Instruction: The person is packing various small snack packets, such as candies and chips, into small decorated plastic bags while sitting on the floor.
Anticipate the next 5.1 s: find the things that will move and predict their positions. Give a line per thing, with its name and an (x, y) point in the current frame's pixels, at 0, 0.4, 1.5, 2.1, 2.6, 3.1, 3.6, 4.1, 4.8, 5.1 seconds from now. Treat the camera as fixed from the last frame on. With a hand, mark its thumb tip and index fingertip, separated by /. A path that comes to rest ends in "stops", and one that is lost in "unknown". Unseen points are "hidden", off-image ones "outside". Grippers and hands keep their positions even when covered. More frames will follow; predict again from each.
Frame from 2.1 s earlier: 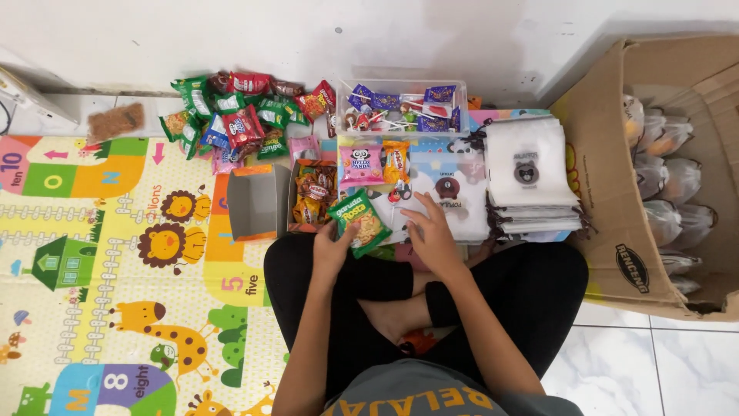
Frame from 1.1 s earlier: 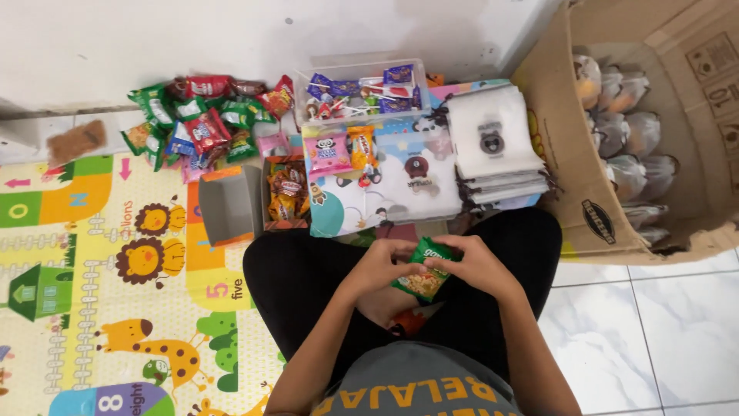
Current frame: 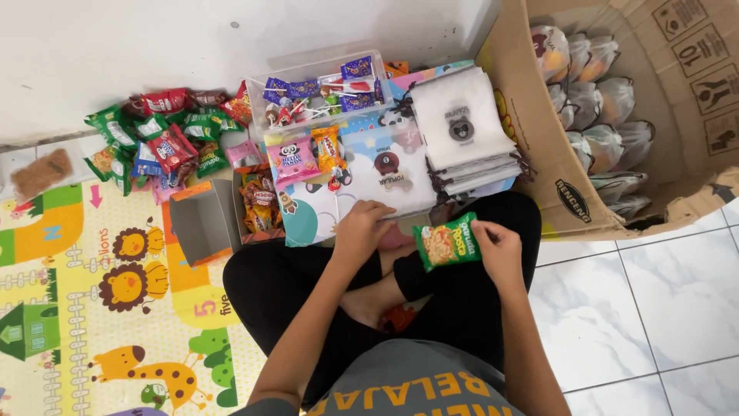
green Garuda Rosta snack packet: (448, 243) (432, 242) (430, 225) (405, 183) (387, 199) (400, 187) (409, 170) (401, 157) stops
translucent bear-print drawstring bag: (389, 174) (385, 172) (388, 170) (410, 197) (403, 217) (409, 218) (412, 196) (397, 181) (394, 175) (394, 175)
left hand: (391, 224)/(394, 213) (390, 219)/(390, 213) (397, 211)/(396, 209) (396, 240)/(372, 221) (373, 205)/(369, 195) (370, 210)/(378, 222) (402, 229)/(401, 223) (373, 229)/(371, 206) (363, 221)/(362, 201) (391, 229)/(371, 209)
right hand: (474, 224)/(472, 223) (462, 232)/(460, 232) (457, 223)/(454, 223) (437, 211)/(436, 203) (448, 220)/(447, 209) (433, 214)/(432, 198) (423, 209)/(421, 189) (421, 233)/(417, 201) (441, 222)/(451, 222) (412, 250)/(404, 257)

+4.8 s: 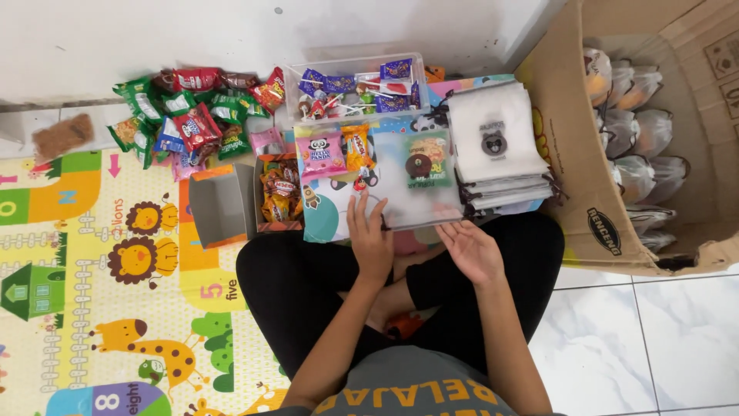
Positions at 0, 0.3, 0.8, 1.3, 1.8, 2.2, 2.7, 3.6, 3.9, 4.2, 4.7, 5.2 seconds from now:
pink Hello Panda packet: (321, 153) (321, 153) (313, 155) (334, 211) (432, 258) (421, 213) (410, 184) (405, 174) (417, 185) (413, 181) (402, 173) (389, 169)
left hand: (382, 220)/(385, 200) (410, 233)/(393, 209) (402, 234)/(397, 218) (403, 232)/(393, 224) (392, 228)/(393, 223) (399, 234)/(400, 229) (402, 231)/(411, 218) (443, 194)/(432, 162) (457, 240)/(447, 196) (446, 230)/(445, 202) (450, 237)/(445, 206) (427, 189)/(419, 165)
right hand: (461, 231)/(471, 232) (430, 256)/(420, 262) (322, 163)/(308, 149) (339, 208)/(344, 193) (451, 257)/(450, 252) (440, 229)/(441, 225) (420, 212)/(419, 203) (430, 212)/(421, 201) (424, 222)/(427, 220) (421, 220)/(423, 211) (419, 212)/(419, 195) (418, 209)/(417, 190)

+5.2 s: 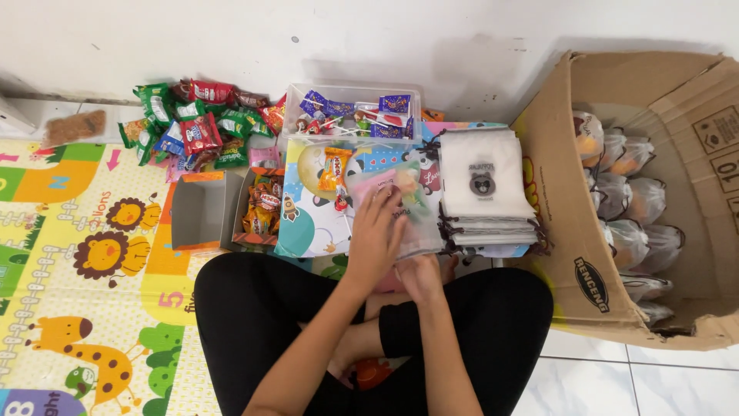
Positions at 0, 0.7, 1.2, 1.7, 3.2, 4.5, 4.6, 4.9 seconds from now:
pink Hello Panda packet: (372, 193) (380, 198) (378, 198) (373, 194) (384, 203) stops
left hand: (407, 217)/(402, 193) (415, 262)/(417, 223) (395, 261)/(417, 232) (414, 213)/(412, 186) (376, 176)/(380, 175) (370, 163)/(368, 166) (375, 167)/(375, 169) (373, 166)/(377, 167)
right hand: (397, 239)/(398, 219) (406, 241)/(417, 252) (426, 234)/(406, 214) (419, 229)/(403, 218) (435, 233)/(422, 220) (428, 236)/(417, 222) stops

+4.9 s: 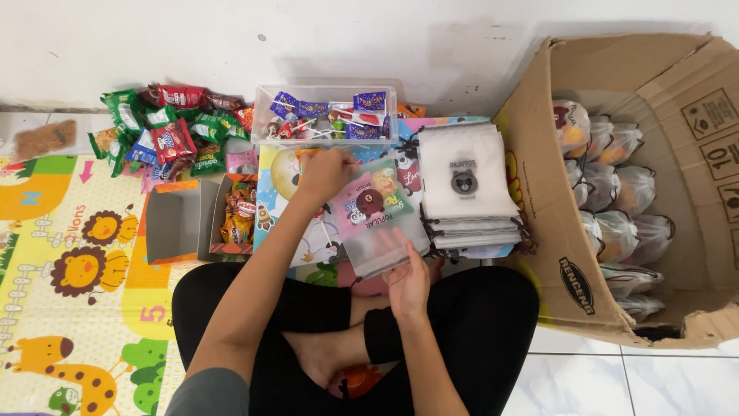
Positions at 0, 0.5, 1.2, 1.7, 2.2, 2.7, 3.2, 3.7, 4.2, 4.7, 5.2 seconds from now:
red lollipop with white stick: (318, 214) (318, 214) (318, 214) (318, 214) (318, 214) (318, 214) (318, 214) (326, 203) (390, 278) (403, 272) (402, 263)
left hand: (352, 168)/(355, 169) (364, 160)/(363, 163) (370, 161)/(359, 171) (380, 163)/(375, 156) (378, 261)/(392, 236) (363, 274)/(374, 256) (349, 253)/(358, 238) (360, 262)/(359, 256) (359, 258)/(362, 257) (365, 264)/(371, 262) (372, 269)/(376, 268)
right hand: (408, 242)/(397, 227) (410, 242)/(397, 228) (410, 243)/(398, 228) (405, 246)/(394, 230) (398, 247)/(387, 240) (388, 243)/(376, 236) (356, 282)/(355, 294) (317, 211)/(327, 195) (395, 283)/(402, 273) (413, 273)/(411, 269) (406, 254)/(399, 252)

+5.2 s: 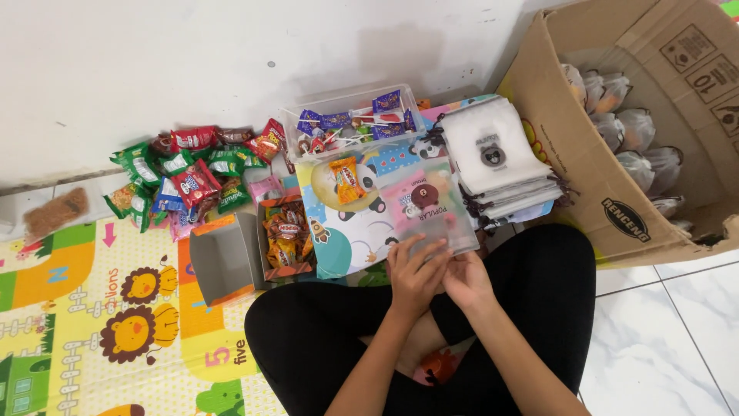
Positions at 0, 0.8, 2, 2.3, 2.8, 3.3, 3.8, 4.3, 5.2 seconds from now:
green Garuda Rosta snack packet: (440, 188) (440, 188) (440, 188) (440, 188) (440, 188) (425, 174) (432, 179) (435, 179) hidden
pink Hello Panda packet: (410, 200) (410, 200) (410, 200) (410, 200) (410, 200) (396, 188) (398, 191) (395, 187) (399, 212)
orange snack packet: (348, 180) (348, 180) (324, 182) (392, 264) (429, 244) (410, 219) (412, 223) (405, 220) hidden
red lollipop with white stick: (455, 246) (453, 229) hidden hidden hidden hidden hidden hidden hidden
translucent bear-print drawstring bag: (427, 207) (427, 206) (426, 202) (426, 203) (428, 207) (414, 198) (417, 198) (413, 195) (387, 209)
left hand: (446, 253)/(453, 250) (443, 252)/(448, 247) (408, 255)/(405, 247) (409, 257)/(401, 253) (429, 257)/(434, 249) (407, 256)/(410, 246) (398, 252)/(403, 249) (362, 249)/(367, 248) (360, 254)/(351, 241)
right hand: (459, 236)/(451, 236) (453, 236)/(450, 220) (323, 196)/(329, 169) (394, 261)/(387, 240) (446, 248)/(453, 239) (424, 245)/(427, 222) (464, 225)/(460, 228) (481, 217)/(475, 220) (427, 251)/(416, 241)

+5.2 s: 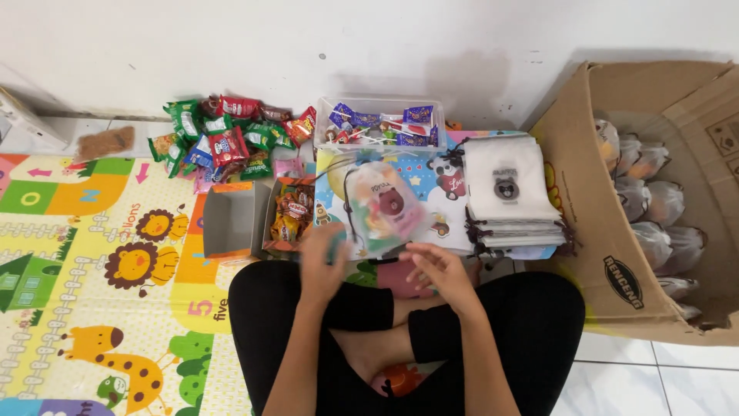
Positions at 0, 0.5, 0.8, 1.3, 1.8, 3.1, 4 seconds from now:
pink Hello Panda packet: (398, 213) (399, 211) (394, 208) (395, 217) (394, 218) (395, 241) hidden
translucent bear-print drawstring bag: (387, 206) (389, 203) (385, 204) (385, 208) (385, 212) (393, 227) (576, 284)
left hand: (349, 240)/(345, 226) (366, 240)/(371, 230) (359, 240)/(365, 230) (341, 233)/(341, 217) (339, 235)/(344, 223) (340, 223)/(350, 226) (464, 235)/(469, 253)
right hand: (415, 256)/(408, 245) (410, 243)/(420, 219) (417, 242)/(421, 225) (415, 252)/(411, 250) (411, 256)/(406, 255) (448, 241)/(446, 232) (648, 307)/(642, 299)

